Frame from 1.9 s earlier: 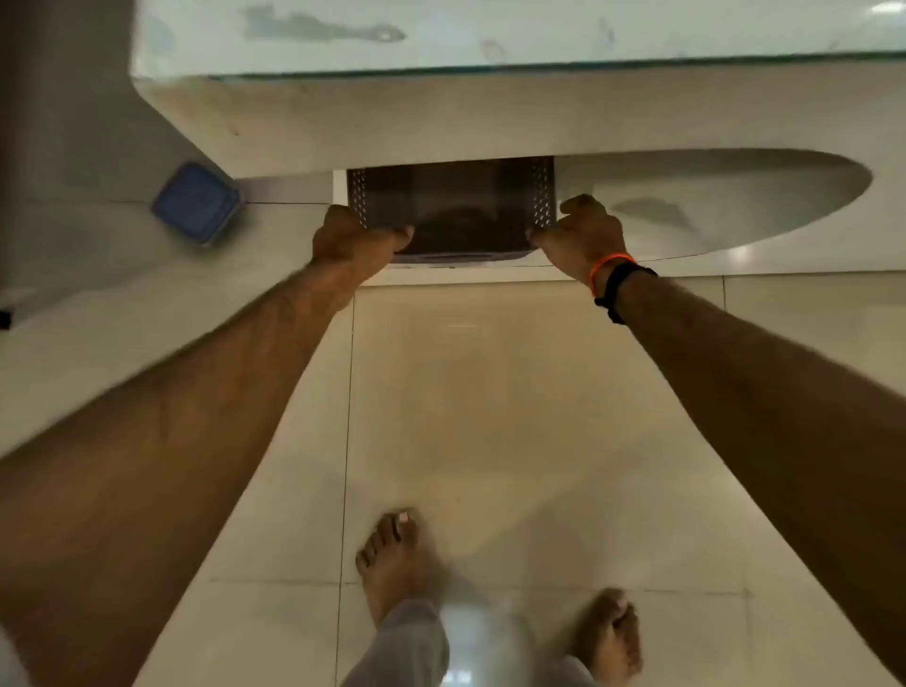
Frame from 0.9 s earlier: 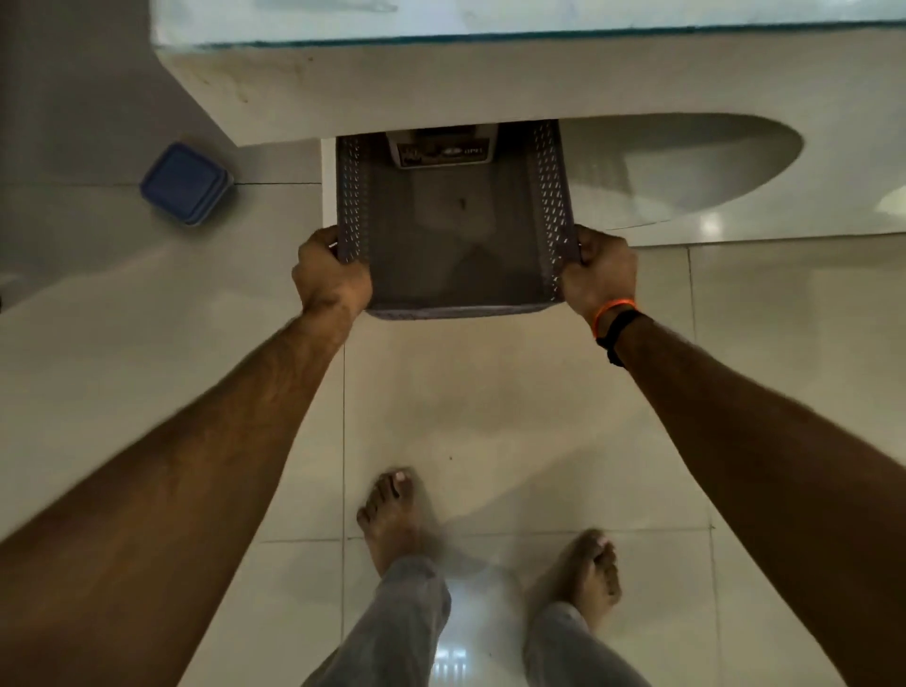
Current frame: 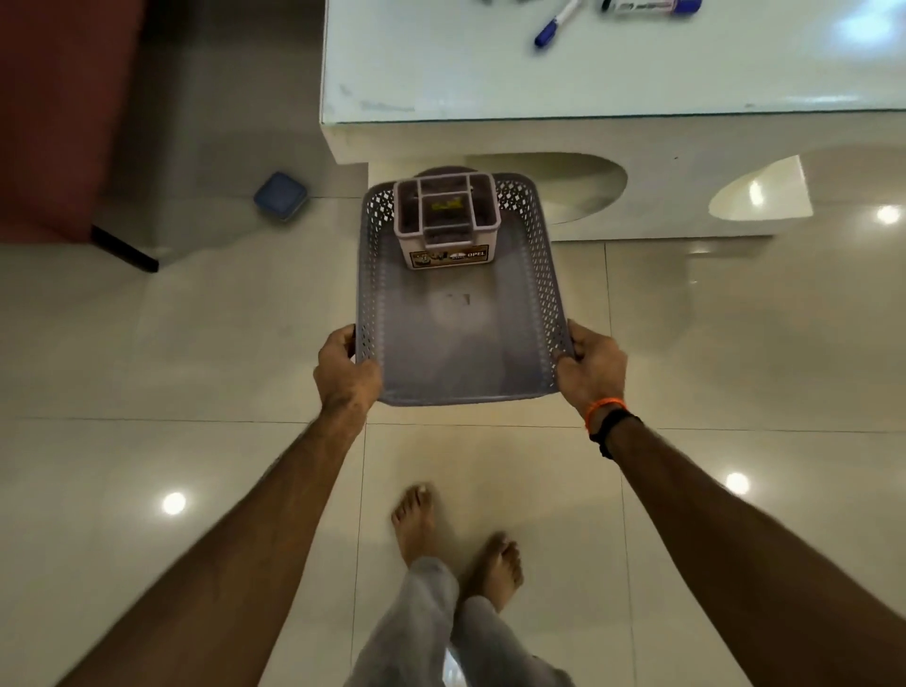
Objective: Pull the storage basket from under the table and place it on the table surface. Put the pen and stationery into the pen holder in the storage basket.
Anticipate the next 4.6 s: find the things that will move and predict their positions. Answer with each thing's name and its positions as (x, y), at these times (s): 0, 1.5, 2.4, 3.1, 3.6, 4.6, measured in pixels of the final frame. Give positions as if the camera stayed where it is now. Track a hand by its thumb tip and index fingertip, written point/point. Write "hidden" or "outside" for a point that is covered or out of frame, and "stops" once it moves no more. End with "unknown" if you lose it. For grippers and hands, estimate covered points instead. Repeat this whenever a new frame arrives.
gray perforated storage basket: (460, 295) (420, 45) (427, 60) stops
mauve compartment pen holder: (447, 218) outside outside outside outside outside
left hand: (380, 352)/(358, 328) (338, 62)/(325, 37) outside outside outside outside
right hand: (562, 344)/(546, 331) (494, 32)/(490, 15) outside outside outside outside

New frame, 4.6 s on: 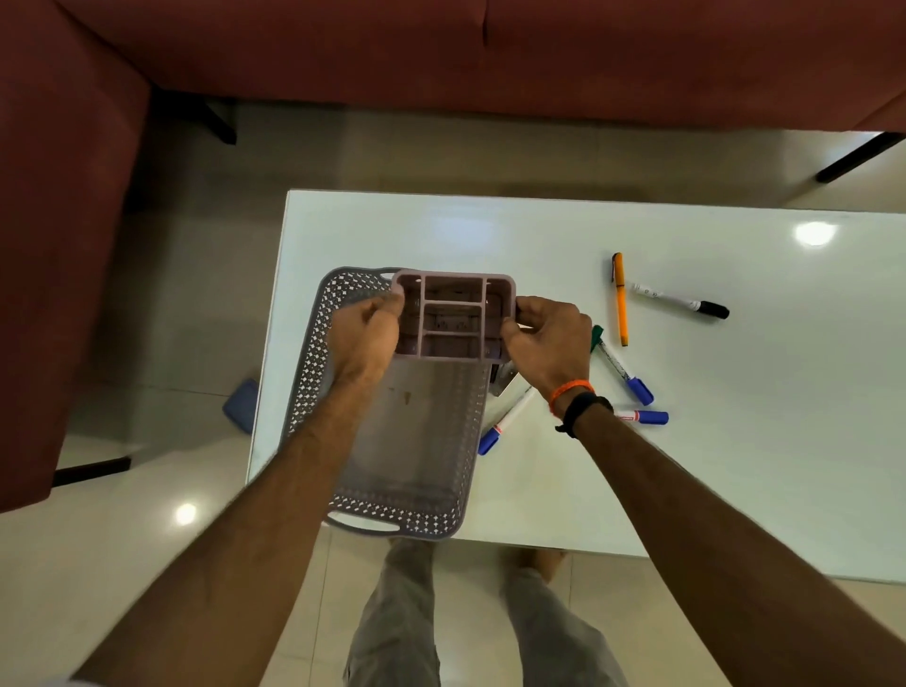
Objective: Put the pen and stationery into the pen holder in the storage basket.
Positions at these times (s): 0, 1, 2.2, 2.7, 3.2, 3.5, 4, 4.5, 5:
gray perforated storage basket: (394, 407) (370, 395) (313, 399) stops
mauve compartment pen holder: (453, 317) (351, 332) (409, 278) (489, 243) (469, 254) stops
white marker with black cap: hidden (491, 336) (491, 336) (491, 336) (491, 336) (491, 336) (491, 336) (484, 339) (474, 227)
left hand: (400, 288)/(409, 309) (268, 348)/(272, 343) (355, 266)/(349, 256) (438, 236)/(440, 228) (427, 258)/(420, 246) (430, 256)/(419, 242) (430, 274)/(423, 245) stops
right hand: (502, 312)/(501, 303) (394, 334)/(397, 321) (457, 270)/(462, 257) (539, 239)/(542, 231) (515, 250)/(519, 243) (528, 270)/(531, 265) (511, 330)/(490, 327) (500, 335)/(489, 332) (479, 227)/(498, 178)

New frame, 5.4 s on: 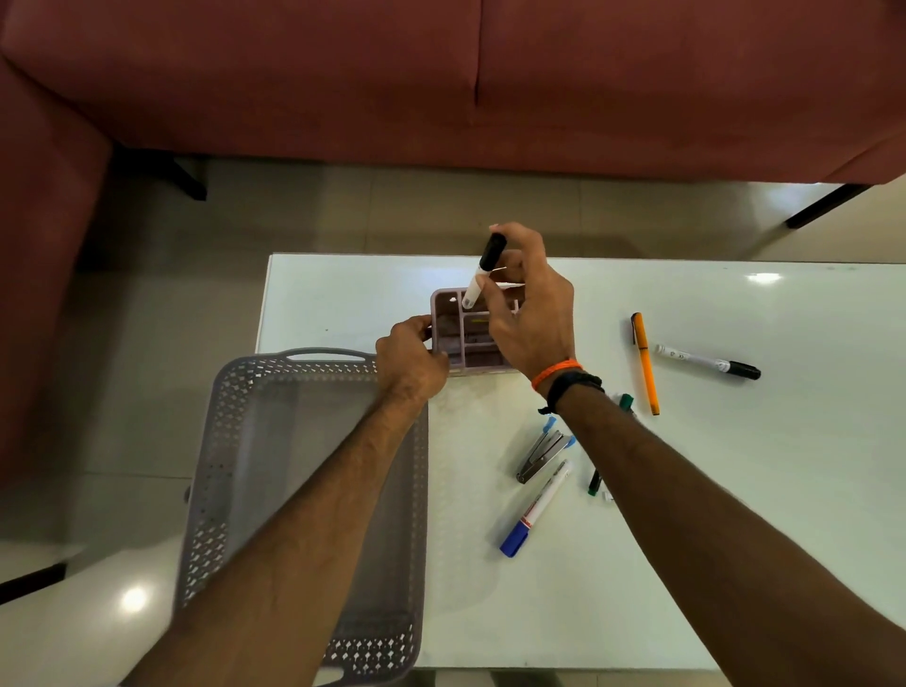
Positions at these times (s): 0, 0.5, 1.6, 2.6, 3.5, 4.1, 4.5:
mauve compartment pen holder: (478, 331) (486, 331) (504, 341) stops
white marker with black cap: (481, 273) (473, 306) stops
white marker with blue cap: (537, 509) (537, 509) (533, 512) (543, 462) (491, 350) (483, 304) (495, 286)
dark green pen: (609, 445) (609, 445) (609, 445) (619, 445) (574, 312) (528, 297) (527, 291)
left hand: (449, 349)/(435, 319) (443, 356)/(435, 317) (546, 516)/(527, 489) (563, 474)/(544, 443) (522, 365)/(521, 339) (504, 299)/(488, 289) (498, 298)/(500, 285)
right hand: (484, 274)/(498, 229) (493, 311)/(491, 293) (586, 507)/(575, 482) (614, 438)/(637, 413) (575, 309)/(607, 258) (531, 293)/(534, 271) (511, 297)/(509, 262)

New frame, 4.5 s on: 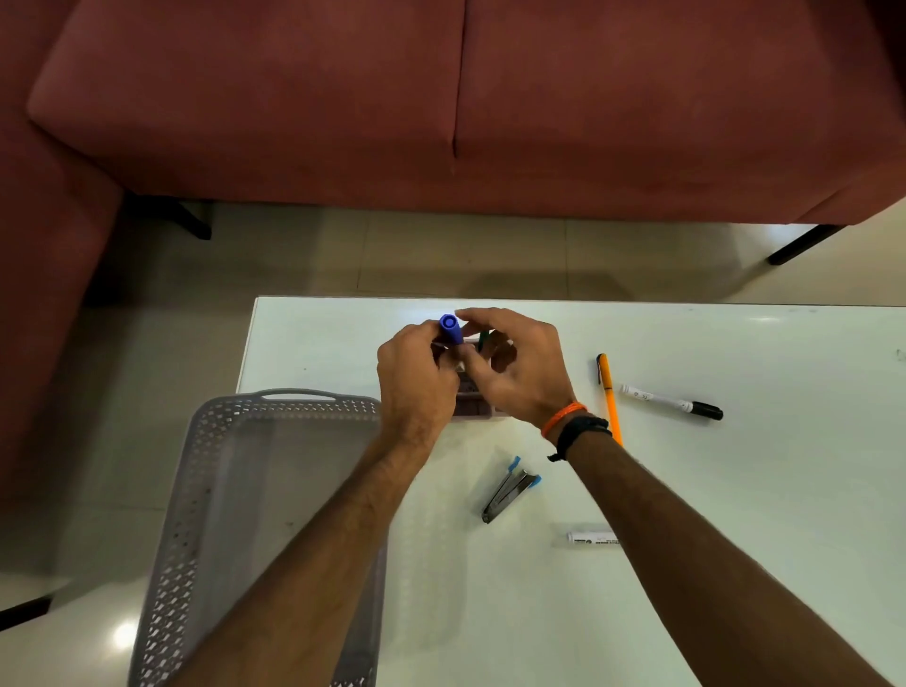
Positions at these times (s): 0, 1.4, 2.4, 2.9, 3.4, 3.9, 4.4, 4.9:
white marker with blue cap: (595, 537) (595, 537) (589, 530) (568, 458) (480, 400) (475, 352) (507, 341) (509, 373)
clear-barreled marker with blue cap: (629, 490) (629, 490) (629, 490) (622, 472) (592, 407) (517, 342) stops
left hand: (450, 346)/(454, 334) (559, 452)/(541, 423) (590, 549)/(588, 516) (578, 479)/(564, 456) (498, 415)/(488, 404) (487, 366)/(475, 354) (511, 354)/(508, 351) (495, 427)/(471, 387)
right hand: (460, 346)/(460, 313) (586, 438)/(592, 414) (682, 519)/(682, 502) (637, 495)/(641, 486) (599, 403)/(614, 385) (517, 345)/(520, 328) (501, 351)/(514, 327) (506, 378)/(509, 365)

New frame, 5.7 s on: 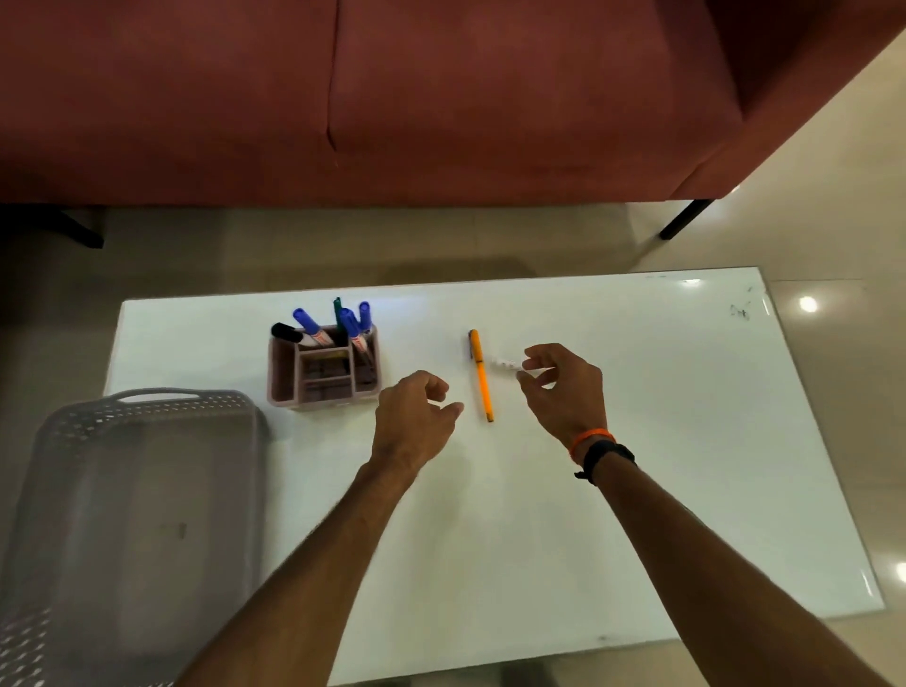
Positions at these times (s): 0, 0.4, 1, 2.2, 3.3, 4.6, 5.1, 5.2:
orange pen: (481, 375) (478, 367) (453, 351) (296, 356) (331, 350) (308, 360) stops
white marker with black cap: (524, 371) (534, 370) (530, 358) (363, 356) hidden (359, 335) stops
small blue and silver stapler: (380, 467) (380, 467) (380, 467) (380, 467) (380, 467) (380, 467) (375, 461) (362, 437)
left hand: (464, 402)/(446, 389) (504, 381)/(470, 374) (471, 370)/(459, 363) (294, 379)/(280, 370) (311, 410)/(289, 376) (318, 436)/(290, 396) (312, 433)/(287, 393) (308, 429)/(285, 390)
right hand: (522, 376)/(528, 356) (549, 377)/(548, 356) (536, 359)/(540, 349) (349, 366)/(360, 345) (313, 348)/(322, 335) (358, 470)/(407, 451) (368, 459)/(390, 444) (356, 435)/(380, 410)

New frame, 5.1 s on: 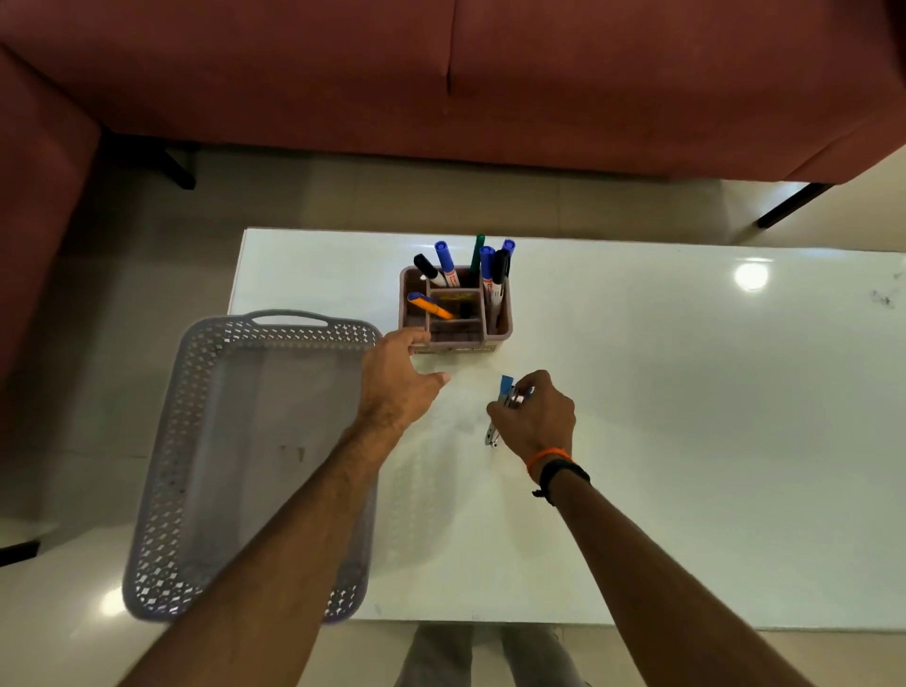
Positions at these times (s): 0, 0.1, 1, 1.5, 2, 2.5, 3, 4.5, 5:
mauve compartment pen holder: (454, 309) (454, 309) (454, 309) (454, 309) (454, 309) (455, 308) (426, 318) (266, 367) (245, 369)
white marker with black cap: (430, 271) (430, 271) (430, 271) (430, 271) (430, 271) (430, 272) (391, 269) (235, 331) (207, 330)
white marker with blue cap: (447, 265) (447, 265) (447, 265) (447, 265) (447, 265) (446, 271) (413, 271) (251, 332) (229, 336)
dark green pen: (477, 259) (477, 259) (477, 259) (477, 259) (477, 259) (480, 261) (463, 260) (288, 321) (271, 324)
white marker with blue cap: (487, 275) (487, 275) (487, 275) (487, 275) (487, 275) (491, 278) (473, 282) (297, 341) (282, 342)
clear-barreled marker with blue cap: (507, 252) (507, 252) (507, 252) (507, 252) (507, 252) (511, 254) (502, 254) (317, 319) (301, 320)
orange pen: (433, 307) (433, 307) (433, 307) (433, 307) (433, 307) (435, 297) (402, 304) (247, 358) (218, 359)
white marker with black cap: (498, 283) (498, 283) (498, 283) (498, 283) (498, 283) (504, 284) (491, 294) (309, 347) (292, 349)
small blue and silver stapler: (501, 409) (502, 381) (454, 297) (446, 318) (447, 319) (447, 324) (412, 341) (252, 399) (227, 400)
left hand: (453, 371)/(426, 330) (449, 366)/(424, 327) (444, 363)/(422, 322) (446, 361)/(422, 319) (402, 331)/(397, 304) (410, 321)/(409, 300) (361, 331)/(361, 297) (210, 392)/(215, 351) (186, 404)/(179, 360)
right hand: (496, 406)/(517, 394) (497, 378)/(522, 356) (446, 311)/(464, 301) (461, 329)/(460, 305) (501, 303)/(511, 290) (509, 313)/(502, 316) (491, 324)/(483, 332) (313, 375)/(319, 362) (284, 390)/(308, 367)

